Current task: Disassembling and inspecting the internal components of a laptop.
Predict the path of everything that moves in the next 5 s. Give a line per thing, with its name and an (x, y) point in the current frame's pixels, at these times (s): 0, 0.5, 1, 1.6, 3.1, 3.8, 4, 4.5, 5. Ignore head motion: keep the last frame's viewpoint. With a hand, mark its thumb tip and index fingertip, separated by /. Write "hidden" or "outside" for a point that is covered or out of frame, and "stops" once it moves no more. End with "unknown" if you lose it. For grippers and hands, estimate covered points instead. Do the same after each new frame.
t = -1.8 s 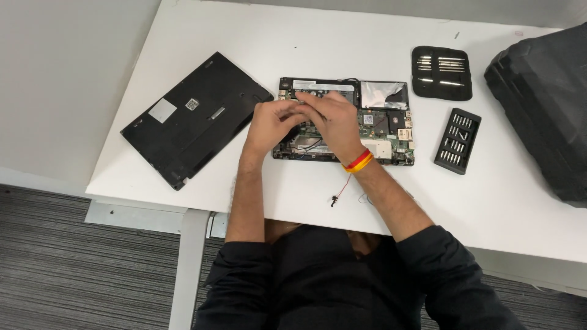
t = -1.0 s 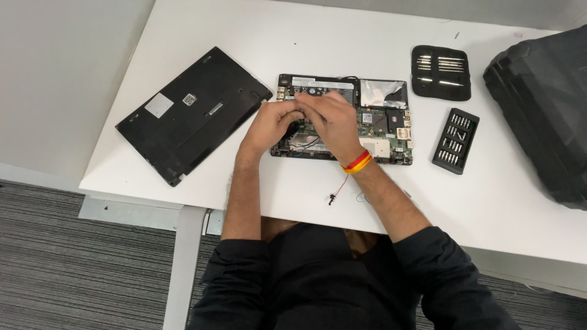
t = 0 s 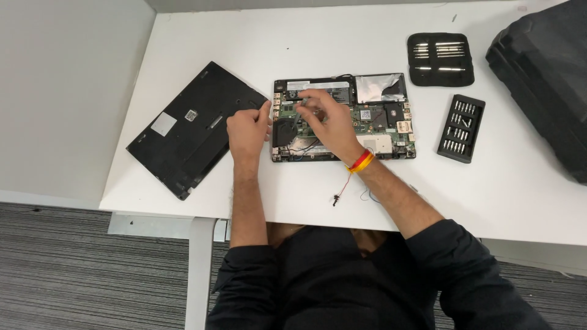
gray precision screwdriver: (301, 110) (302, 108) (302, 111) (299, 112) (297, 114) (317, 91) stops
left hand: (270, 103)/(270, 124) (269, 104)/(270, 123) (269, 104)/(270, 123) (269, 104)/(270, 124) (270, 104)/(271, 123) (286, 140)/(281, 131) (291, 135)/(284, 132) (284, 126)/(282, 138) (283, 122)/(282, 137)
right hand: (299, 110)/(300, 94) (296, 116)/(297, 111) (296, 115)/(296, 110) (294, 119)/(295, 113) (291, 122)/(293, 115) (309, 94)/(311, 90) (309, 95)/(312, 88) stops

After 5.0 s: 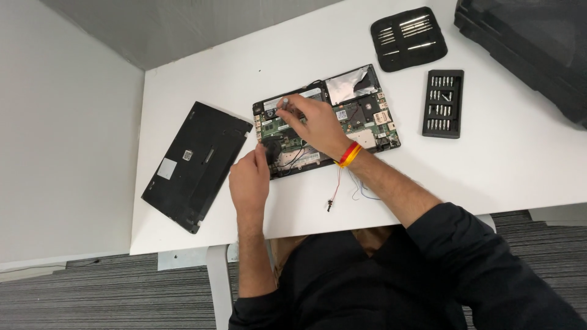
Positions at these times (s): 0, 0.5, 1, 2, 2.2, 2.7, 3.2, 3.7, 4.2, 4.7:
gray precision screwdriver: (284, 105) (284, 104) (317, 86) (339, 219) (341, 220) (330, 173) (334, 162) (334, 163) stops
thin red, black and blue wires: (339, 179) (339, 179) (339, 179) (338, 170) (343, 170) (320, 155) (322, 152) (318, 155) stops
left hand: (261, 145)/(266, 157) (269, 153)/(269, 151) (306, 169)/(305, 160) (341, 182)/(332, 167) (337, 179)/(337, 175) (313, 170)/(318, 157) (310, 165)/(315, 153) (306, 156)/(305, 150) (305, 158)/(302, 151) (299, 167)/(294, 155)
right hand: (278, 114)/(282, 106) (279, 113)/(282, 105) (313, 90)/(309, 87) (342, 223)/(341, 210) (341, 222)/(349, 215) (330, 170)/(334, 161) (340, 162)/(333, 153) (333, 167)/(327, 158) (336, 166)/(337, 163) (339, 168)/(328, 160)

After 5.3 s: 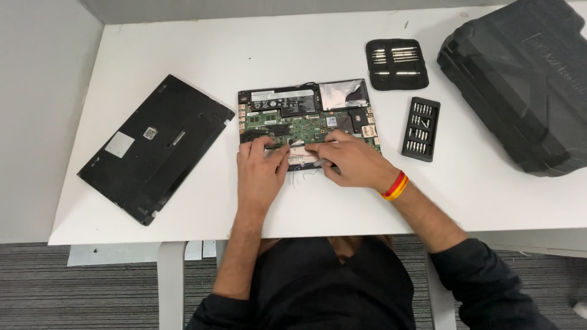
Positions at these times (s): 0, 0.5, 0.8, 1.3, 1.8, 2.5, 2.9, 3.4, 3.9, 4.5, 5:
gray precision screwdriver: (322, 164) (310, 170) (328, 152) (320, 155) (313, 165) (306, 171) (304, 169) (313, 161) (314, 157) (341, 143) (329, 146)
thin red, black and blue wires: (299, 147) (298, 147) (304, 148) (306, 149) (290, 147) (286, 147) (289, 148) (295, 147) (295, 149) (311, 152) (313, 150)
left hand: (287, 157)/(286, 146) (297, 162)/(291, 149) (294, 161)/(292, 154) (307, 164)/(308, 158) (279, 157)/(275, 148) (280, 155)/(278, 146) (283, 159)/(283, 151) (282, 157)/(280, 150) (286, 160)/(283, 149) (288, 160)/(287, 152) (301, 162)/(300, 155)
right hand: (324, 165)/(311, 151) (314, 170)/(313, 155) (321, 160)/(324, 151) (319, 157)/(322, 150) (315, 158)/(302, 151) (311, 163)/(306, 157) (310, 163)/(307, 158) (310, 160)/(316, 155) (307, 156)/(315, 151) (328, 147)/(343, 143) (334, 152)/(341, 148)

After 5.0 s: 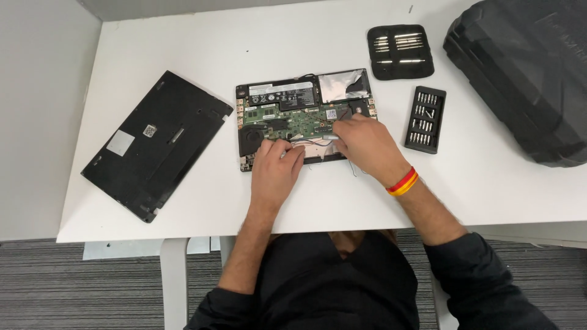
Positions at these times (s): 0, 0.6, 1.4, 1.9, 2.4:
gray precision screwdriver: (331, 138) (333, 129) (351, 153) (333, 155) (364, 134)
thin red, black and blue wires: (315, 142) (314, 139) (319, 137) (300, 141) (314, 137)
left hand: (303, 156)/(302, 148) (306, 157)/(306, 145) (318, 186)/(316, 192) (306, 185)/(313, 186) (290, 204)/(299, 208)
right hand: (337, 143)/(344, 139) (330, 136)/(342, 133) (334, 141)/(355, 149) (320, 145)/(342, 152) (355, 123)/(371, 135)

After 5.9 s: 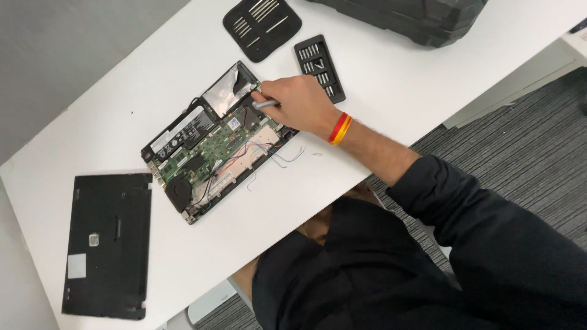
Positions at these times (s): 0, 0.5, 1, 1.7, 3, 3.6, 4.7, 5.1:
gray precision screwdriver: (266, 104) (268, 102) (271, 94) (263, 152) (251, 185) (246, 180) (236, 192) (237, 193)
thin red, black and blue wires: (236, 159) (236, 159) (236, 159) (236, 159) (223, 167) (217, 173) (214, 181) (213, 179)
right hand: (256, 97)/(272, 99) (253, 95)/(274, 100) (258, 93)/(278, 100) (243, 157)/(257, 147) (246, 183)/(239, 176) (231, 185)/(226, 178) (234, 199)/(217, 190) (235, 197)/(217, 189)

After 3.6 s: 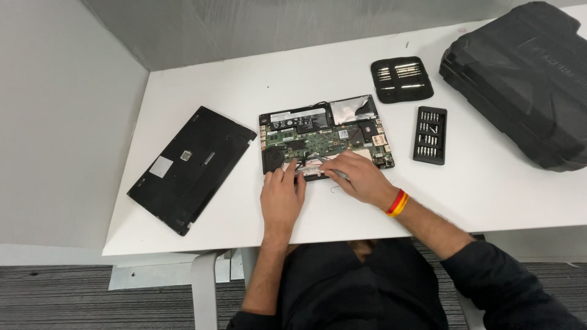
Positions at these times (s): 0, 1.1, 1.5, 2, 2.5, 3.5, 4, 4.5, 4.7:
gray precision screwdriver: (339, 175) (324, 181) (324, 183) (335, 174) (346, 164) (362, 186) (336, 180) (336, 169) (336, 169)
thin red, black and blue wires: (312, 162) (307, 166) (308, 164) (307, 163) (315, 160) (324, 159) (322, 161) stops
left hand: (301, 174)/(294, 160) (303, 176)/(298, 164) (304, 175)/(297, 161) (306, 176)/(297, 161) (303, 178)/(299, 163) (333, 192)/(331, 187) (323, 185)/(323, 173) (311, 178)/(319, 167) (311, 173)/(314, 164)
right hand: (327, 173)/(325, 166) (319, 186)/(311, 171) (320, 185)/(311, 171) (324, 186)/(312, 174) (334, 167)/(332, 158) (362, 194)/(369, 189) (338, 188)/(339, 176) (335, 173)/(338, 167) (334, 174)/(336, 168)

